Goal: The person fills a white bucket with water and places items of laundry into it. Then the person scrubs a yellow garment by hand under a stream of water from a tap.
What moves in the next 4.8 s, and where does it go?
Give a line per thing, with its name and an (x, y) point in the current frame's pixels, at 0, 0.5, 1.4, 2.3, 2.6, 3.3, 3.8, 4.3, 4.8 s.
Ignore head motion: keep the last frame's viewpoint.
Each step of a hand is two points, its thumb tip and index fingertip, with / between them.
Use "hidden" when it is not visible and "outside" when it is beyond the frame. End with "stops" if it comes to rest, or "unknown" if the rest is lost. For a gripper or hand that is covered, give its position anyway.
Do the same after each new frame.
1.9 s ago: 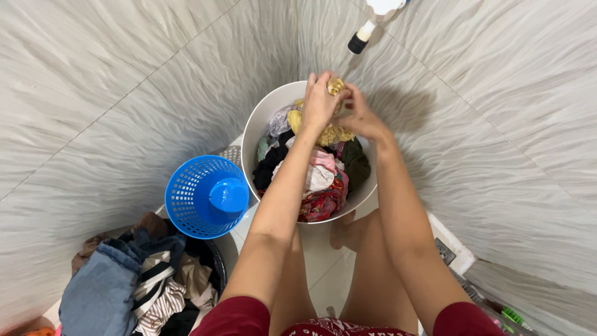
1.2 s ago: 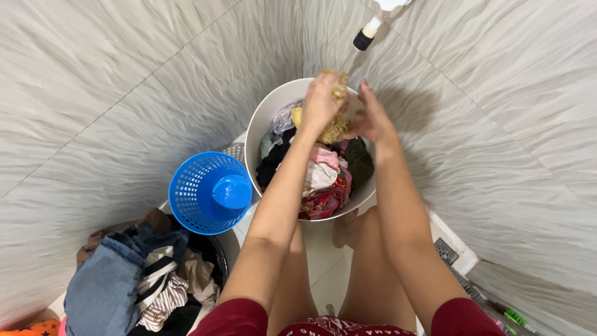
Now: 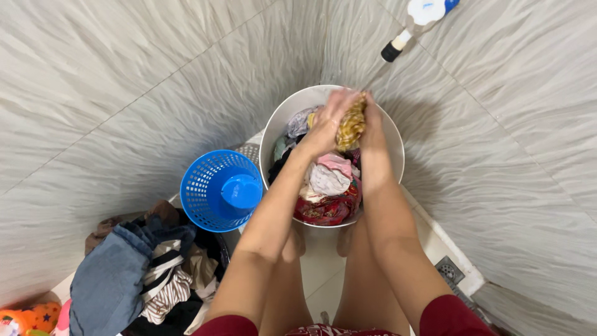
yellow checkered cloth: (351, 122) (353, 103) (338, 191) (345, 237) (346, 248) (345, 241) (348, 173) (344, 134) (339, 134)
left hand: (347, 140)/(352, 102) (348, 117)/(354, 85) (326, 217)/(320, 188) (337, 248)/(335, 245) (339, 267)/(333, 256) (342, 264)/(327, 241) (348, 196)/(337, 168) (349, 105)/(333, 100) (344, 115)/(342, 108)
right hand: (368, 90)/(350, 94) (358, 100)/(344, 100) (318, 163)/(319, 156) (335, 222)/(333, 211) (334, 229)/(331, 219) (332, 212)/(333, 201) (370, 154)/(358, 152) (357, 144)/(361, 136) (357, 128)/(340, 129)

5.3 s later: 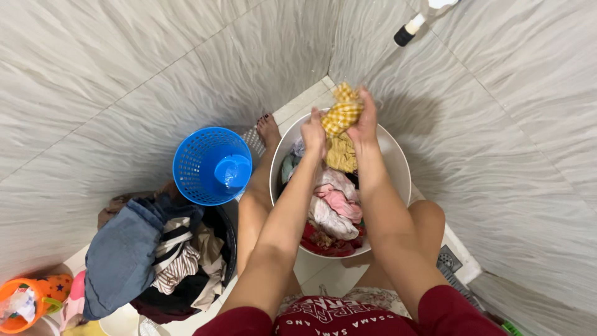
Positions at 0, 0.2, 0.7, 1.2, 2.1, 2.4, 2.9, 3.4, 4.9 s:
yellow checkered cloth: (341, 112) (339, 119) (358, 123) (358, 117) (360, 98) (345, 106) (363, 108) (363, 98) (363, 107)
left hand: (316, 111)/(327, 115) (332, 121)/(342, 121) (345, 124)/(341, 105) (365, 122)/(365, 103) (371, 92)/(368, 84) (326, 96)/(333, 89) (355, 90)/(359, 101) (362, 105)/(373, 95) (387, 87)/(382, 75)
right hand: (361, 91)/(355, 92) (350, 93)/(350, 94) (377, 90)/(355, 103) (369, 116)/(357, 114) (375, 90)/(360, 86) (373, 79)/(370, 83) (392, 87)/(385, 90) (372, 97)/(352, 98) (369, 114)/(355, 116)

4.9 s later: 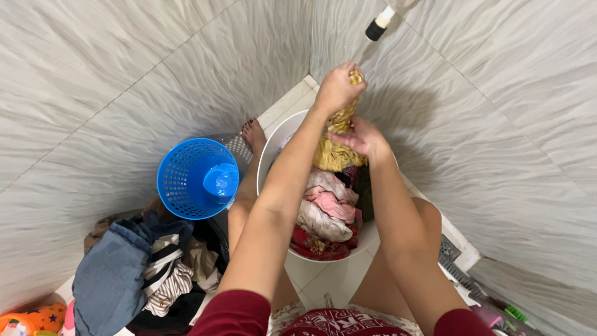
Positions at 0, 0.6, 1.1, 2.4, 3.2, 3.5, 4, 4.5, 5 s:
yellow checkered cloth: (346, 105) (339, 92) (333, 137) (251, 174) (215, 181) stops
plain yellow garment: (336, 154) (336, 154) (336, 154) (336, 154) (331, 154) (330, 147) (328, 119) (324, 97) (330, 124)
left hand: (363, 84)/(358, 72) (346, 85)/(339, 80) (344, 136)/(362, 126) (252, 173)/(240, 169) (314, 173)/(314, 166) (327, 164)/(320, 151) (319, 110)/(311, 109) (320, 95)/(290, 79) (319, 122)/(312, 109)
right hand: (352, 112)/(338, 116) (354, 74)/(339, 77) (307, 167)/(315, 172) (272, 170)/(272, 165) (337, 166)/(337, 160) (325, 158)/(333, 150) (334, 113)/(338, 108) (345, 76)/(339, 73) (350, 101)/(348, 99)

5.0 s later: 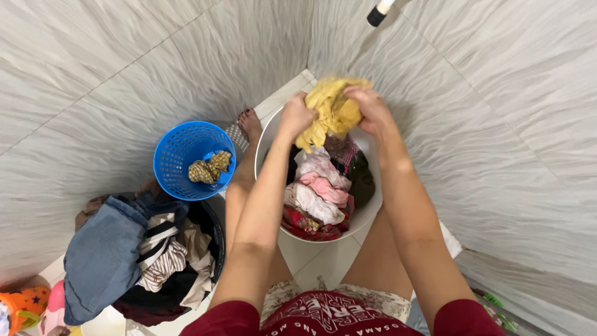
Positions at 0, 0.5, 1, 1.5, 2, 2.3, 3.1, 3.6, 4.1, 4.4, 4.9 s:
plain yellow garment: (329, 110) (340, 116) (336, 120) (325, 106) (339, 115) (343, 119) (338, 117) (335, 114) (342, 117) (348, 92) (363, 88)
left hand: (317, 110)/(311, 97) (355, 57)/(354, 37) (352, 65)/(342, 69) (282, 62)/(283, 57) (355, 69)/(349, 58) (328, 60)/(332, 57) (312, 80)/(309, 78) (310, 94)/(305, 61) (351, 94)/(339, 63) (355, 139)/(345, 95) (343, 73)/(342, 34)
right hand: (348, 90)/(346, 89) (358, 72)/(355, 66) (344, 71)/(345, 62) (342, 59)/(341, 58) (358, 75)/(357, 78) (376, 93)/(371, 85) (391, 93)/(392, 72) (374, 88)/(376, 71) (349, 84)/(353, 75) (364, 58)/(361, 43) (420, 111)/(410, 105)

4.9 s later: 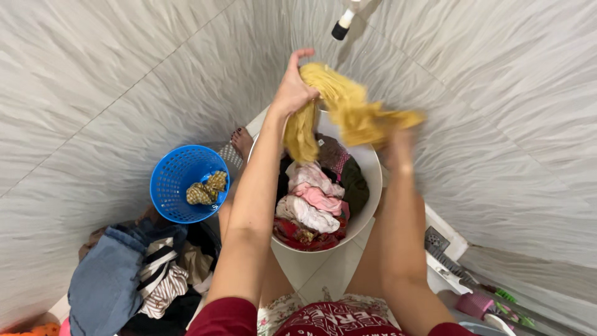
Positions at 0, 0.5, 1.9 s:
plain yellow garment: (338, 103) (321, 118) (314, 125)
left hand: (316, 91)/(311, 55) (324, 96)/(329, 72) (284, 147)/(279, 132)
right hand: (398, 118)/(388, 113) (319, 106)/(330, 74) (356, 103)/(338, 95)

